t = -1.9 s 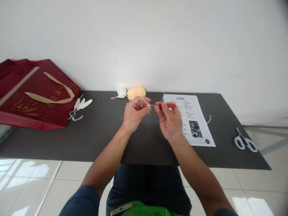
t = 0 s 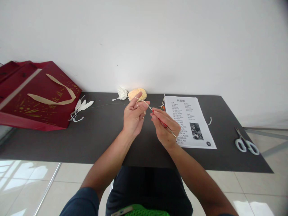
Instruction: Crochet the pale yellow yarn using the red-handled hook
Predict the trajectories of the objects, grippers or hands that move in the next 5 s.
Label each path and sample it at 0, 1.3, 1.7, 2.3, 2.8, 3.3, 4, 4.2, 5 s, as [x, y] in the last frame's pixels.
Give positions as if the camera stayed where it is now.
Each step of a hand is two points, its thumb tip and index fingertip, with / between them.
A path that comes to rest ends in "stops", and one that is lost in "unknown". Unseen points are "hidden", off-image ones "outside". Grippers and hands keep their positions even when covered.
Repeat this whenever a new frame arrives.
red-handled crochet hook: [162, 123] [173, 109] [176, 110] [174, 111] [171, 111] [167, 108] [165, 107] [164, 107] [161, 111]
pale yellow yarn strand with crochet stitches: [148, 105] [149, 109] [148, 110] [146, 115] [147, 119] [152, 108] [154, 113] [154, 115] [153, 118]
left hand: [149, 103]/[143, 93] [150, 112]/[149, 97] [149, 113]/[151, 101] [148, 117]/[151, 110] [147, 119]/[151, 113] [155, 110]/[153, 103] [157, 115]/[156, 112] [159, 118]/[157, 114] [158, 120]/[157, 116]
right hand: [152, 118]/[154, 113] [166, 109]/[171, 108] [166, 110]/[171, 109] [164, 114]/[170, 111] [164, 112]/[169, 110] [163, 106]/[166, 107] [158, 107]/[161, 104] [157, 108]/[160, 102] [160, 105]/[158, 103]

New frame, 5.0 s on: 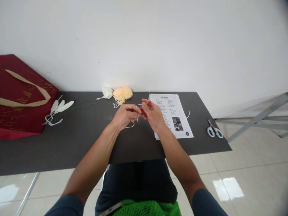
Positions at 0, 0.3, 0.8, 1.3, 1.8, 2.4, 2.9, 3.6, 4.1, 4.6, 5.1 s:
red-handled crochet hook: [145, 107] [144, 103] [146, 111] [148, 109] [143, 105] [140, 97] [138, 98] [141, 105] [142, 104] [143, 106] [147, 104]
pale yellow yarn strand with crochet stitches: [137, 114] [136, 113] [140, 117] [142, 119] [137, 115] [136, 106] [136, 106] [136, 109] [135, 106] [136, 108] [133, 105]
small orange stitch marker: hidden hidden hidden hidden hidden [148, 105] [143, 101] [141, 101] [142, 99] stops
left hand: [141, 116]/[141, 112] [141, 113]/[141, 108] [147, 115]/[146, 112] [148, 115]/[146, 113] [143, 111]/[141, 108] [139, 105]/[137, 101] [137, 107]/[135, 104] [140, 110]/[136, 107] [138, 108]/[136, 105] [139, 111]/[137, 103] [134, 108]/[134, 104]
right hand: [143, 102]/[142, 100] [144, 100]/[140, 104] [153, 114]/[149, 113] [151, 122]/[152, 119] [153, 110]/[152, 110] [149, 106]/[148, 104] [145, 100]/[147, 100] [142, 99]/[146, 99] [143, 99]/[146, 100] [143, 99]/[146, 100] [146, 97]/[149, 99]

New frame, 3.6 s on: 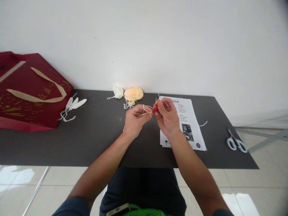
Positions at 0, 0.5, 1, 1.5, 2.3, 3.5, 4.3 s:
red-handled crochet hook: [156, 109] [157, 108] [157, 109] [161, 108] [163, 110] [155, 112] [156, 114]
pale yellow yarn strand with crochet stitches: [150, 112] [148, 109] [149, 111] [146, 108] [144, 108] [145, 107] [146, 111]
left hand: [154, 114]/[150, 111] [151, 111]/[149, 107] [152, 114]/[151, 105] [147, 111]/[146, 106] [146, 111]/[145, 104] [149, 110]/[147, 105] [151, 113]/[152, 107]
right hand: [159, 103]/[162, 102] [158, 102]/[160, 103] [158, 102]/[160, 103] [161, 100]/[163, 102] [157, 105]/[158, 106] [152, 107]/[151, 107] [149, 109]/[151, 108]

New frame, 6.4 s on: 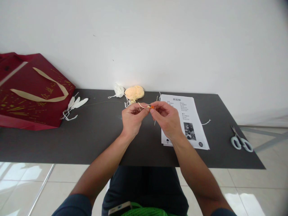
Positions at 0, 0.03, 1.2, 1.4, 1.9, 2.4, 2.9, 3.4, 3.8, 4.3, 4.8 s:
left hand: [150, 109]/[147, 106] [150, 109]/[147, 106] [152, 110]/[150, 110] [151, 110]/[150, 111] [152, 110]/[148, 110] [151, 111]/[151, 112] [150, 111]/[150, 112] [150, 111]/[149, 113] [150, 111]/[149, 112] [151, 112]/[150, 113] [151, 112]/[151, 115]

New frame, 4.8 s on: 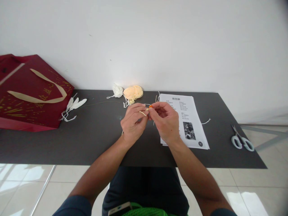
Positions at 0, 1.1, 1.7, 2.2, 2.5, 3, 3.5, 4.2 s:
left hand: [149, 113]/[149, 115] [149, 113]/[148, 115] [148, 111]/[146, 114] [147, 111]/[147, 104] [148, 110]/[147, 107] [148, 108]/[146, 108] [147, 108]/[148, 107] [149, 109]/[150, 107]

